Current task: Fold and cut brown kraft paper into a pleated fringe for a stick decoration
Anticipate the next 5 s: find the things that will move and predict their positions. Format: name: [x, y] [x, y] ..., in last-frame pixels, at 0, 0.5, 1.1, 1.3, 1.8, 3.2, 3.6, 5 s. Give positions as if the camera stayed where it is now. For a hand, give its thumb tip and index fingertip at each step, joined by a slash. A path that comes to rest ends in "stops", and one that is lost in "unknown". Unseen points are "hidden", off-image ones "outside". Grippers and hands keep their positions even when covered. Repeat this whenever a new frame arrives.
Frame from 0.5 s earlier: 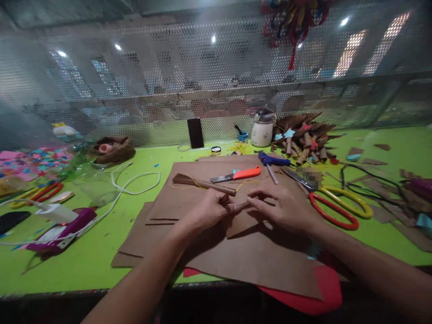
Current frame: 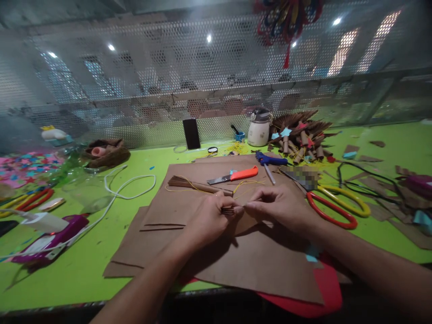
small brown kraft paper piece: [246, 220] [247, 216] [249, 210] [251, 209] [250, 207] [244, 218] [245, 219] [237, 223]
pleated brown paper bundle: [228, 211] [225, 208] [220, 203] [219, 202] [224, 203] [234, 223] [233, 223] [218, 213]
left hand: [240, 210]/[242, 217] [241, 208]/[232, 222] [239, 208]/[228, 216] [242, 208]/[231, 217] [248, 210]/[251, 219] [228, 212]/[230, 218] [225, 216]/[230, 218] [237, 213]/[226, 219]
right hand: [247, 206]/[253, 211] [251, 199]/[254, 204] [256, 188]/[256, 196] [265, 175]/[265, 181] [257, 207]/[244, 208] [256, 211]/[257, 216] [259, 213]/[258, 216] [258, 206]/[253, 211]

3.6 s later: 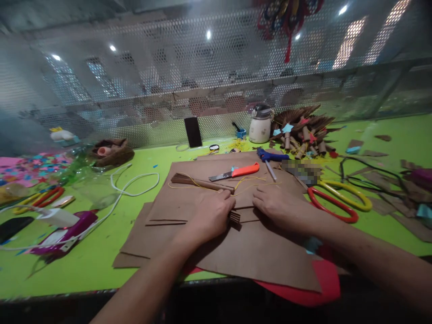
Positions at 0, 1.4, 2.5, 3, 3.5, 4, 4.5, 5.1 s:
small brown kraft paper piece: [245, 213] [237, 217] [247, 218] [248, 213] [249, 209] [245, 196] [247, 203] [256, 195]
pleated brown paper bundle: [234, 217] [219, 208] [234, 215] [230, 208] [229, 206] [224, 203] [222, 200] [215, 194]
left hand: [226, 211]/[231, 213] [237, 207]/[227, 213] [238, 213]/[239, 220] [242, 206]/[243, 210] [240, 202]/[239, 210] [234, 196]/[233, 203] [234, 198]/[234, 206] [241, 198]/[235, 209]
right hand: [259, 207]/[258, 211] [258, 200]/[253, 205] [245, 211]/[248, 217] [247, 206]/[247, 209] [247, 200]/[254, 202] [259, 180]/[262, 185] [251, 192]/[251, 196] [266, 174]/[258, 171]

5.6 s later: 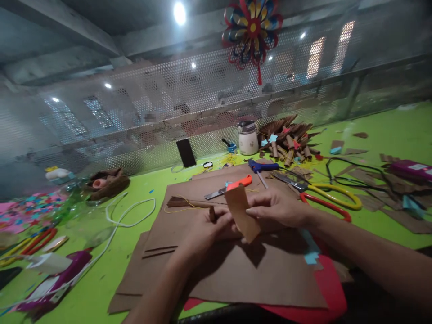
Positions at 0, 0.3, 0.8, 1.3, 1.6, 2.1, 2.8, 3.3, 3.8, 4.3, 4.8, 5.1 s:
small brown kraft paper piece: [242, 213] [250, 233] [246, 231] [246, 231] [248, 230] [246, 228] [238, 235] [243, 229] [245, 227] [246, 225] stops
pleated brown paper bundle: [213, 214] [228, 225] [234, 236] [240, 244] [242, 247] [241, 242] [225, 226] [223, 225] [228, 232] [231, 234] [230, 232] [225, 227]
left hand: [236, 214]/[239, 220] [234, 214]/[237, 215] [236, 227]/[240, 228] [236, 229]/[236, 233] [238, 230]/[236, 233] [236, 229]/[237, 234] [240, 222]/[234, 242] [241, 223]/[242, 240] [239, 224]/[242, 235] [240, 224]/[241, 235] [240, 222]/[234, 237] [238, 223]/[232, 237]
right hand: [247, 214]/[241, 220] [250, 224]/[246, 229] [248, 222]/[250, 229] [253, 225]/[255, 229] [257, 225]/[258, 228] unknown

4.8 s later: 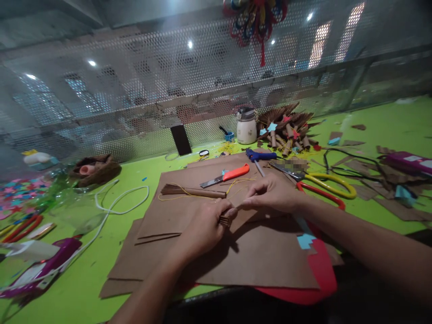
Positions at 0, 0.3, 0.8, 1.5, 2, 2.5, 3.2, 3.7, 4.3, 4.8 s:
small brown kraft paper piece: [243, 213] [242, 212] [239, 207] [245, 197] [235, 218] [237, 218] [234, 219] [232, 219] [236, 220] [240, 216]
pleated brown paper bundle: [225, 221] [220, 215] [212, 208] [207, 201] [225, 215] [224, 216] [222, 220] [216, 210] stops
left hand: [235, 210]/[229, 225] [233, 211]/[227, 225] [231, 206]/[223, 218] [229, 199]/[233, 205] [231, 214]/[233, 222] [224, 214]/[228, 221] [216, 218]/[220, 224] [229, 220]/[221, 226] [237, 216]/[233, 224] unknown
right hand: [243, 205]/[246, 208] [244, 199]/[250, 205] [247, 189]/[258, 197] [244, 197]/[242, 203] [236, 214]/[239, 218] [243, 211]/[246, 218] [250, 214]/[249, 219] [244, 215]/[245, 217] [238, 215]/[235, 218] [243, 208]/[247, 214]

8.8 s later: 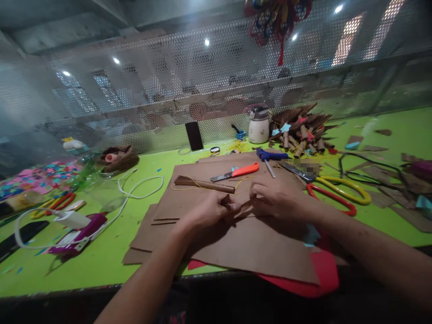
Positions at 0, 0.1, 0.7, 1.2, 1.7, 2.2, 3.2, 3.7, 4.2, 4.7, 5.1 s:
small brown kraft paper piece: [244, 209] [245, 206] [249, 205] [249, 205] [249, 195] [254, 190] [244, 208] [245, 208] [244, 207] [243, 208] [244, 203]
pleated brown paper bundle: hidden [226, 201] [234, 207] [226, 202] [221, 197] [224, 199] [235, 209] [236, 211] [235, 213] [233, 215] [228, 201]
right hand: [257, 200]/[255, 202] [257, 203]/[249, 196] [248, 199]/[254, 204] [256, 198]/[260, 205] [260, 179]/[255, 179] [255, 201]/[249, 200] [246, 205]/[247, 210] [249, 205]/[251, 210] [258, 205]/[259, 210] [257, 206]/[257, 210] [258, 200]/[256, 204]

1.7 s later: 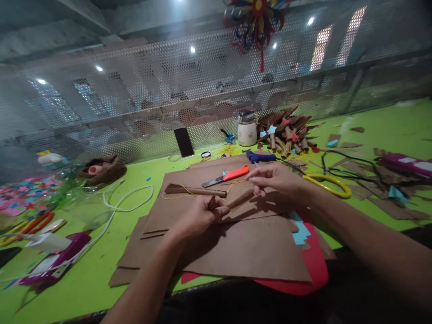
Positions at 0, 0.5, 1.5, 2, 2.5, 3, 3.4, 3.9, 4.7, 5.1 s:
small brown kraft paper piece: [240, 200] [244, 195] [237, 213] [238, 213] [238, 212] [236, 213] [236, 208] [239, 206] [242, 210] [240, 203]
pleated brown paper bundle: [213, 204] [216, 206] [229, 215] [230, 217] [228, 219] [226, 222] [220, 207] [216, 205] [223, 209] [222, 208]
left hand: [234, 210]/[225, 218] [238, 212]/[237, 225] [230, 212]/[232, 216] [229, 212]/[231, 215] [222, 214]/[227, 216] [216, 219]/[223, 221] [232, 206]/[229, 222] [238, 213]/[232, 223] [240, 212]/[238, 222] [237, 208]/[234, 221]
right hand: [250, 183]/[245, 183] [246, 206]/[240, 205] [239, 209]/[240, 215] [241, 210]/[244, 215] [250, 209]/[252, 214] [250, 210]/[250, 214] [250, 204]/[248, 208] [249, 201]/[243, 203] [238, 205]/[247, 211] [242, 196]/[249, 199]

